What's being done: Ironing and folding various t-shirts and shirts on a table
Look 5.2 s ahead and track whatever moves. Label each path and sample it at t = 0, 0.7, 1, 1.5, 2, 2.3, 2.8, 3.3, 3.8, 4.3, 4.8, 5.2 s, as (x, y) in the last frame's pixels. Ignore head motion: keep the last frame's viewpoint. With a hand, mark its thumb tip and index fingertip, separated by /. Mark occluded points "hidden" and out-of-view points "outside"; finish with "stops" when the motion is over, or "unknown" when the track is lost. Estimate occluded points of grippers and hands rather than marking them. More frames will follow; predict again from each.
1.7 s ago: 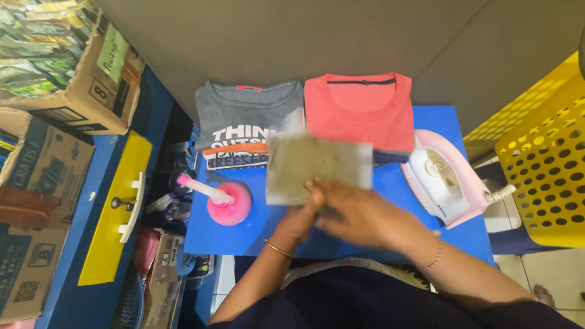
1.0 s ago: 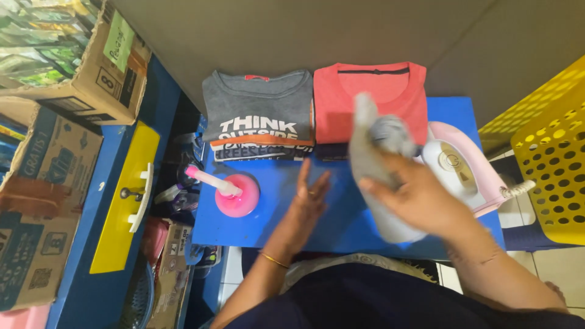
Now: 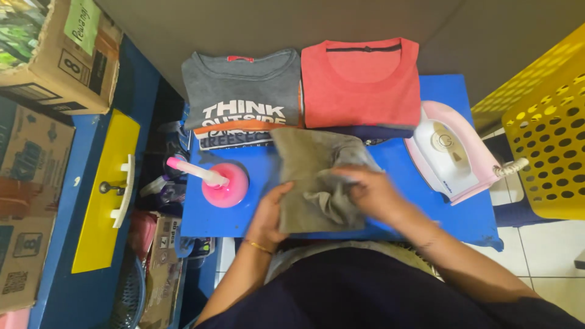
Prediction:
light gray t-shirt: (324, 179) (338, 185) (340, 192) (337, 190) (336, 192) (336, 193) (336, 192) (337, 193) (337, 191) (302, 189) (329, 192) (344, 199)
left hand: (291, 184)/(307, 187) (276, 187)/(291, 189) (282, 200)/(258, 168) (312, 195)/(303, 171) (314, 196)/(304, 173) (315, 196)/(305, 172) (314, 195)/(304, 171) (314, 197)/(305, 172) (315, 197)/(306, 172) (261, 188)/(252, 167) (312, 171)/(309, 140) (302, 197)/(293, 183)
right hand: (353, 186)/(333, 170) (322, 222)/(313, 181) (419, 223)/(441, 166) (355, 203)/(355, 178) (381, 152)/(381, 144) (384, 173)/(388, 166) (349, 185)/(357, 160) (401, 194)/(418, 175) (382, 197)/(401, 159) (291, 219)/(287, 170) (349, 198)/(353, 184) (360, 176)/(358, 157)

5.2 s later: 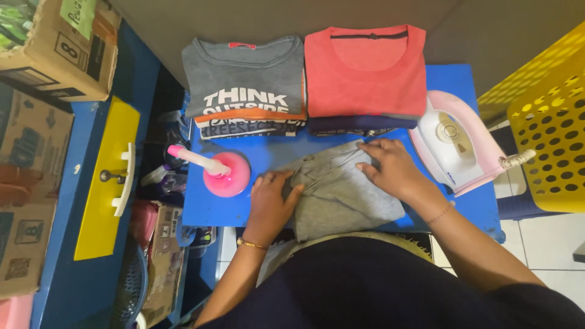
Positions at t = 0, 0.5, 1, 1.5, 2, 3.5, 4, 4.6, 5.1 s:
light gray t-shirt: (344, 190) (345, 187) (334, 184) (337, 178) (330, 178) (341, 173) stops
left hand: (302, 188)/(293, 173) (303, 181)/(298, 176) (289, 167)/(278, 156) (297, 150)/(293, 138) (282, 156)/(278, 144) (303, 189)/(297, 179) (295, 193)/(292, 182) (297, 209)/(291, 196) (289, 193)/(287, 180)
right hand: (360, 167)/(359, 148) (370, 142)/(368, 135) (355, 142)/(359, 124) (381, 152)/(382, 135) (355, 157)/(366, 132) (314, 194)/(315, 164) (313, 188)/(312, 161) stops

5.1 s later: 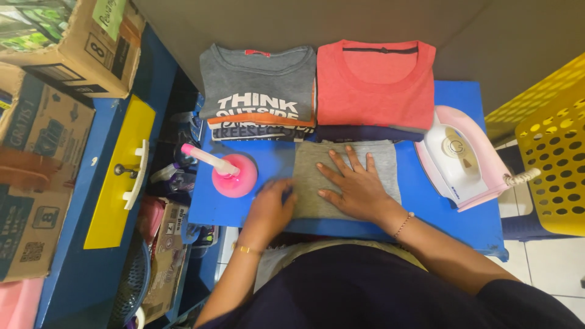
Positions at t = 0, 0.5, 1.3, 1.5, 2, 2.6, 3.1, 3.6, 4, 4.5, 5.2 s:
pink and white iron: (461, 157) (461, 157) (460, 160) (462, 158) (416, 183) (368, 180) (381, 183) (347, 173) (367, 193) (350, 169) (469, 193)
left hand: (295, 197)/(294, 183) (303, 151)/(298, 148) (301, 173)/(285, 156) (300, 174)/(286, 156) (301, 173)/(288, 156) (301, 174)/(289, 162) (294, 173)/(293, 162) (303, 199)/(286, 168) (302, 202)/(289, 174) (301, 201)/(299, 183) (309, 183)/(289, 159)
right hand: (320, 193)/(319, 167) (320, 192)/(318, 166) (453, 122)/(478, 93) (454, 134)/(465, 111) (410, 172)/(406, 143) (347, 167)/(341, 149) (363, 169)/(355, 148) (331, 165)/(324, 146) (351, 191)/(343, 171) (334, 163)/(328, 146) (465, 163)/(470, 147)

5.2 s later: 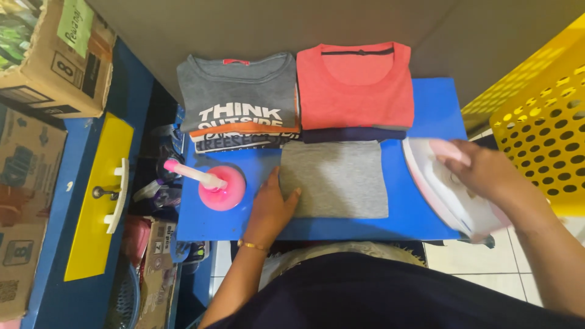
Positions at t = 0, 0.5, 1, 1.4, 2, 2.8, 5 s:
light gray t-shirt: (333, 179) (336, 183) (287, 170) (324, 183) stops
pink and white iron: (452, 187) (444, 160) (444, 156) (444, 156) (444, 156) (465, 175) (442, 150)
left hand: (297, 191)/(275, 167) (306, 186)/(301, 171) (338, 213)/(320, 149) (320, 206)/(317, 186) (308, 199)/(304, 179) (285, 193)/(278, 175) (291, 197)/(273, 174)
right hand: (446, 159)/(450, 143) (416, 123)/(420, 111) (315, 178)/(315, 143) (356, 179)/(366, 145) (350, 184)/(351, 155) (477, 167)/(486, 144) (362, 191)/(364, 166)

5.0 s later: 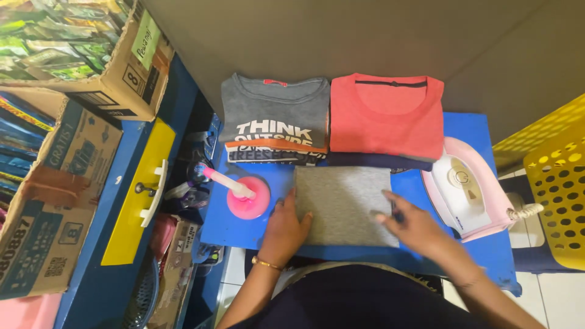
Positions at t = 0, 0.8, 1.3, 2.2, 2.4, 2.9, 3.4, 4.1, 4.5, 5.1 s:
light gray t-shirt: (346, 206) (270, 86) (270, 105) stops
coral red t-shirt: (387, 116) (387, 116) (387, 116) (338, 196) (356, 206) (345, 207) (354, 204) (347, 208) stops
left hand: (310, 214)/(294, 190) (243, 110)/(239, 83) (301, 164)/(294, 131) (329, 210)/(328, 192) (327, 205)/(333, 195) (322, 187)/(348, 193) (281, 190)/(290, 188) (329, 216)/(321, 185) (329, 219)/(317, 192) (331, 197)/(319, 170)
right hand: (380, 217)/(384, 192) (303, 109)/(307, 91) (316, 133)/(316, 112) (361, 182)/(361, 165) (388, 189)/(377, 183) (321, 220)/(332, 190) (420, 190)/(423, 167) (371, 209)/(374, 193) (372, 210)/(378, 188) (370, 204)/(381, 181)

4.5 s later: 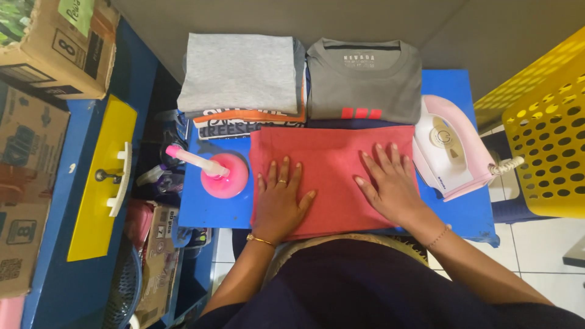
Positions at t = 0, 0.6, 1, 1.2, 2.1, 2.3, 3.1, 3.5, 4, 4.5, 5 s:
pink and white iron: (451, 147) (451, 147) (451, 147) (448, 149) (390, 159) (368, 168) (354, 163) (371, 187) (367, 203) (410, 194) (385, 163)
left hand: (314, 191)/(300, 164) (314, 168)/(300, 141) (312, 169)/(293, 141) (312, 168)/(292, 140) (297, 167)/(280, 138) (293, 170)/(275, 139) (286, 173)/(268, 138) (280, 161)/(262, 133) (282, 152)/(271, 130) (299, 162)/(285, 139) (292, 163)/(282, 140)
right hand: (357, 178)/(363, 154) (355, 172)/(365, 148) (370, 161)/(375, 146) (438, 118)/(445, 99) (390, 149)/(391, 123) (355, 159)/(352, 140) (342, 147)/(345, 135) (357, 175)/(357, 155) (360, 209)/(353, 182) (398, 190)/(401, 164) (375, 153)/(375, 134)

